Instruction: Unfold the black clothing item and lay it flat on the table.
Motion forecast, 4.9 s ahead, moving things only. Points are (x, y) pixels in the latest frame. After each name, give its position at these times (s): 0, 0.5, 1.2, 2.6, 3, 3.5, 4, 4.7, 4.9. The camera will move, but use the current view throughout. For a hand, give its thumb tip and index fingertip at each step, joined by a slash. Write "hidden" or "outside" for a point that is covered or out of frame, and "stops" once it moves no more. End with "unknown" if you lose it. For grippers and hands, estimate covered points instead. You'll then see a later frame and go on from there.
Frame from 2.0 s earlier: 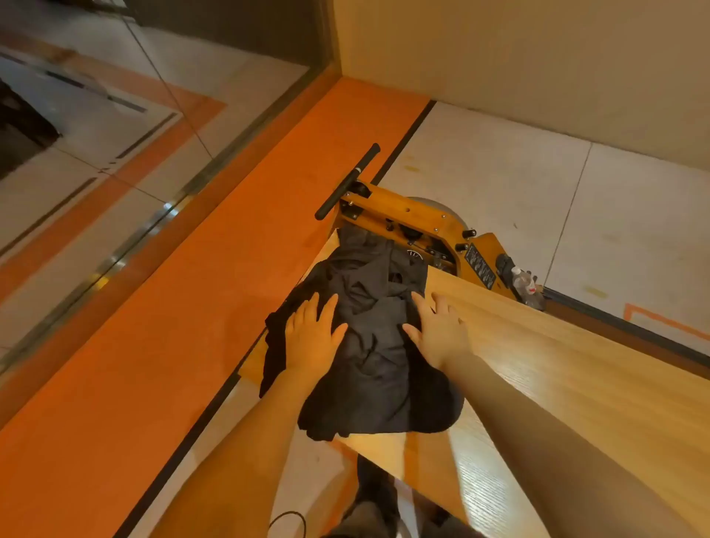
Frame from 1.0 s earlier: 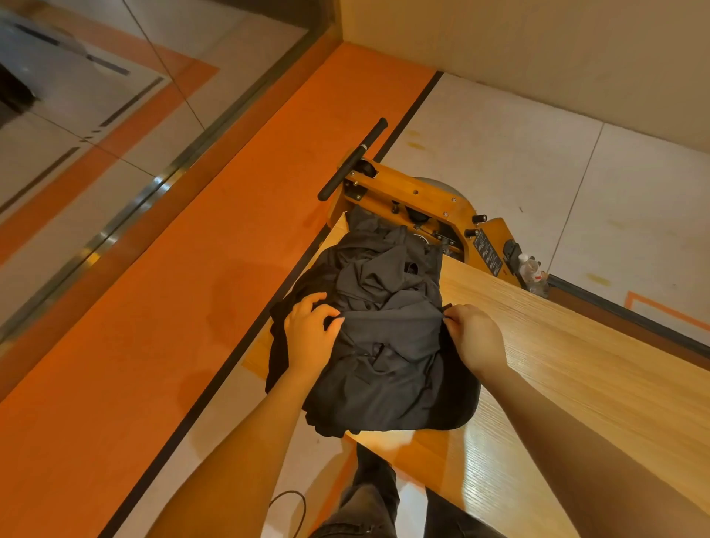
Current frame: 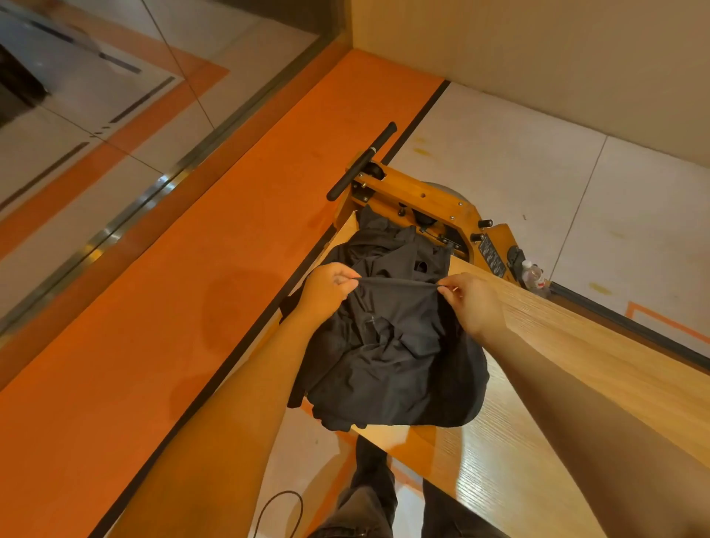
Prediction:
black sleeveless shirt: (405, 344) (417, 346) (400, 351) (400, 347) (406, 348) (409, 347) (403, 356) (421, 343) (432, 337)
left hand: (355, 281)/(359, 280) (377, 317)/(366, 304) (354, 349)/(345, 348) (347, 314)/(348, 307) (346, 326)/(341, 324) (351, 293)/(352, 291) (354, 304)/(356, 298) (385, 287)/(381, 283) (402, 266)/(398, 262)
right hand: (442, 287)/(437, 285) (467, 303)/(472, 286) (416, 341)/(415, 336) (414, 308)/(410, 296) (429, 296)/(425, 295) (446, 286)/(445, 289) (371, 300)/(366, 281) (415, 281)/(412, 279) (424, 270)/(427, 266)

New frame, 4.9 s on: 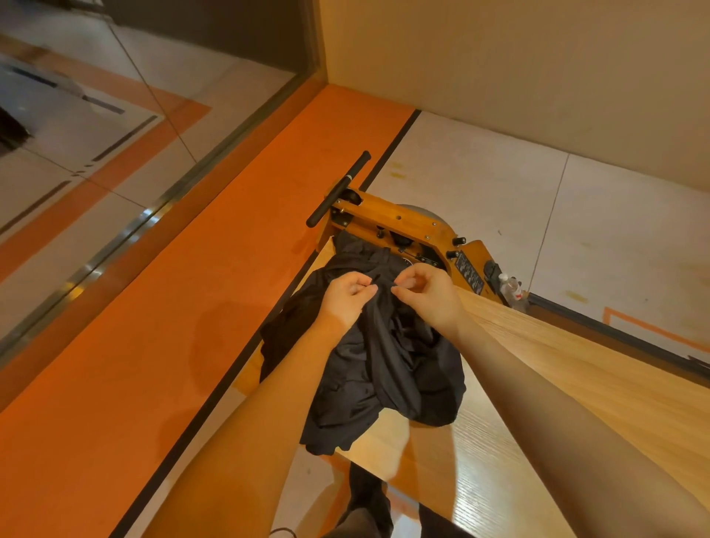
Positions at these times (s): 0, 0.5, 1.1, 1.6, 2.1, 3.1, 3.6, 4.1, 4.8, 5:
black sleeveless shirt: (404, 353) (408, 352) (408, 347) (411, 331) (419, 342) (392, 349) (400, 347) (407, 332) (407, 334) (399, 336)
left hand: (374, 287)/(370, 283) (368, 303)/(373, 303) (384, 329)/(392, 326) (380, 287)/(373, 279) (390, 300)/(393, 301) (383, 299)/(382, 292) (382, 320)/(390, 321) (377, 301)/(390, 307) (358, 308)/(366, 303) (340, 305)/(351, 313)
right hand: (394, 289)/(397, 286) (402, 288)/(384, 287) (408, 283)/(403, 269) (445, 268)/(441, 258) (466, 286)/(465, 272) (388, 297)/(387, 291) (417, 288)/(417, 286) (468, 272)/(468, 268) (483, 292)/(482, 291) (468, 297)/(471, 294)

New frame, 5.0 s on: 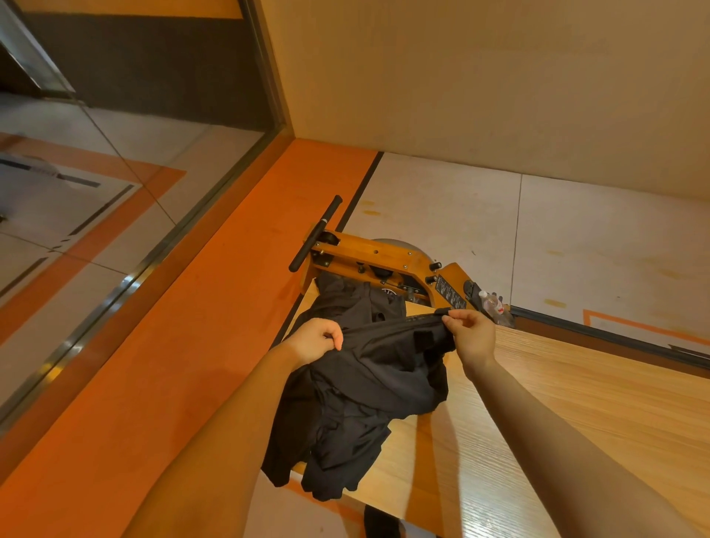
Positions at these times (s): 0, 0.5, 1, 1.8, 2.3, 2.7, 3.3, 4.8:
black sleeveless shirt: (388, 364) (366, 380) (362, 385) (361, 386) (379, 370) (399, 356) (507, 348) (659, 317)
left hand: (328, 342)/(340, 348) (324, 377)/(333, 366) (316, 397)/(324, 385) (307, 390)/(322, 385) (318, 357)/(304, 334) (332, 323)/(340, 325) (426, 294)/(422, 279) (501, 217)/(528, 216)
right hand: (446, 317)/(449, 314) (394, 338)/(387, 332) (381, 359)/(379, 350) (387, 353)/(384, 347) (437, 328)/(435, 325) (492, 321)/(488, 315) (659, 327)/(652, 315) outside

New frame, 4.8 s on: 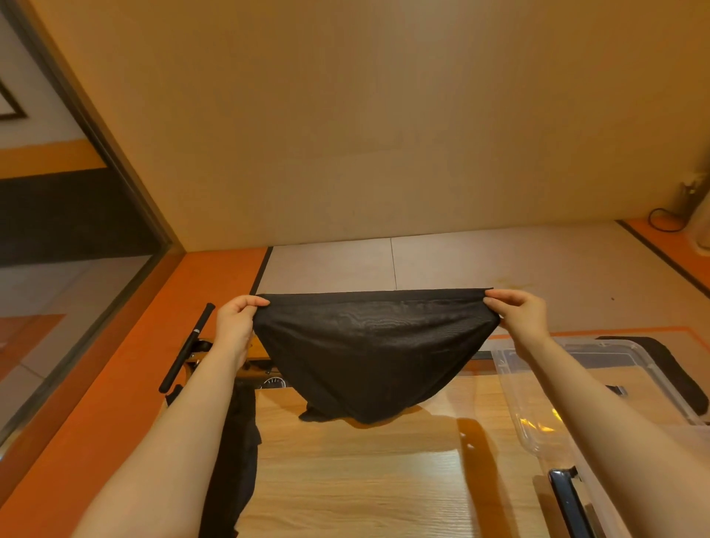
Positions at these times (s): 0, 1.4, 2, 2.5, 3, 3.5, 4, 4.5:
black sleeveless shirt: (375, 349) (390, 382) (388, 443) (390, 455) (387, 438) (386, 440) (391, 457) (393, 475)
left hand: (254, 308)/(269, 304) (292, 366)/(291, 354) (293, 478)/(296, 469) (300, 481)/(304, 473) (308, 430)/(292, 411) (354, 482)/(325, 447) (358, 519)/(326, 476) outside/(324, 501)
right hand: (487, 300)/(486, 293) (480, 370)/(485, 346) (481, 470)/(487, 446) (470, 474)/(482, 453) (461, 448)/(483, 414) (436, 487)/(456, 451) (448, 521)/(467, 483) outside/(470, 504)

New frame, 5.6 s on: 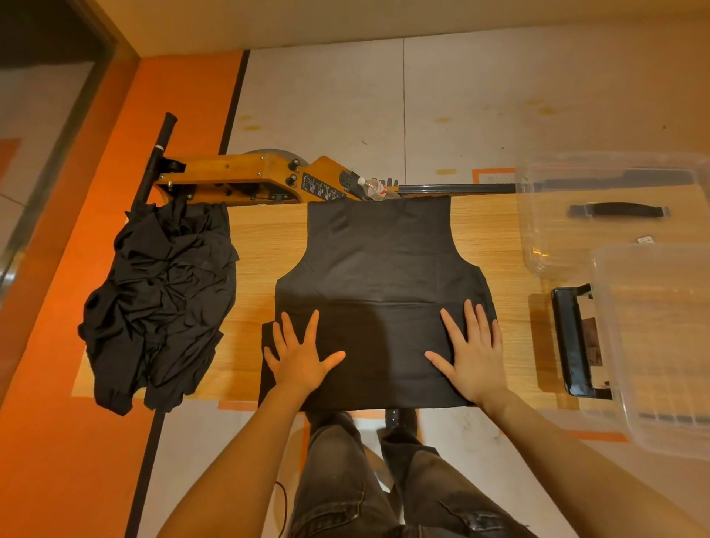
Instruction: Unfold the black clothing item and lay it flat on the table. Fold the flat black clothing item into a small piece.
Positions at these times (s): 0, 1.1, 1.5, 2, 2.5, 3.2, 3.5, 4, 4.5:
black sleeveless shirt: (380, 304) (380, 304) (379, 306) (380, 305) (381, 296) (380, 267) (382, 269) (382, 290) (383, 332)
left hand: (343, 350)/(312, 310) (281, 328)/(280, 325) (274, 338)/(278, 332) (275, 338)/(280, 328) (278, 306)/(279, 292) (311, 232)/(296, 210) (343, 286)/(318, 235) (340, 319)/(317, 260) (341, 364)/(312, 303)
right hand: (429, 343)/(446, 315) (477, 308)/(476, 302) (481, 311)/(472, 309) (481, 310)/(472, 306) (476, 283)/(481, 275) (433, 229)/(465, 191) (386, 287)/(412, 239) (385, 316)/(414, 262) (387, 361)/(415, 317)

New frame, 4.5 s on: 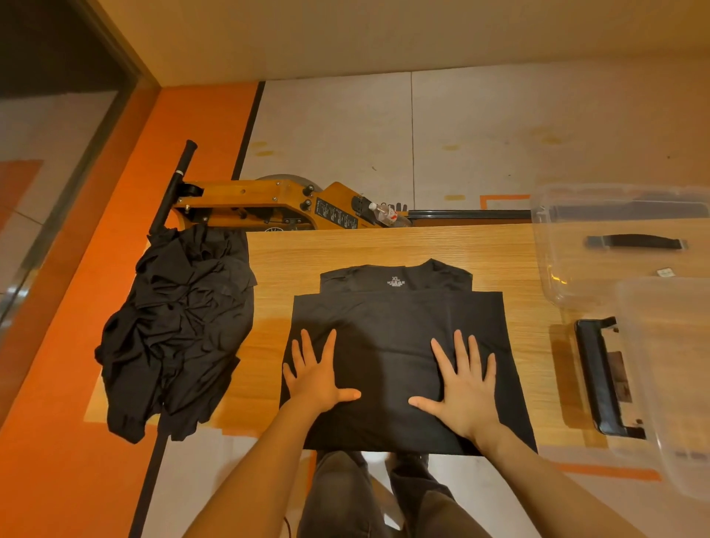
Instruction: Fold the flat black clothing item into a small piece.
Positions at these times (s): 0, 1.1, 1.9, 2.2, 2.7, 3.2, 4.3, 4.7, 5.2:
black sleeveless shirt: (402, 361) (402, 363) (402, 363) (405, 358) (402, 341) (404, 339) (403, 304) stops
left hand: (359, 393)/(330, 330) (312, 321)/(306, 302) (304, 301)/(303, 292) (301, 283)/(301, 273) (324, 285)/(308, 263) (346, 338)/(328, 302) (323, 343)/(310, 310) (310, 364)/(294, 336) (305, 368)/(290, 344)
right hand: (407, 392)/(434, 345) (488, 317)/(493, 307) (482, 312)/(497, 298) (488, 294)/(504, 280) (456, 287)/(486, 263) (428, 338)/(450, 317) (419, 334)/(441, 306) (424, 374)/(438, 353) (423, 373)/(438, 357)

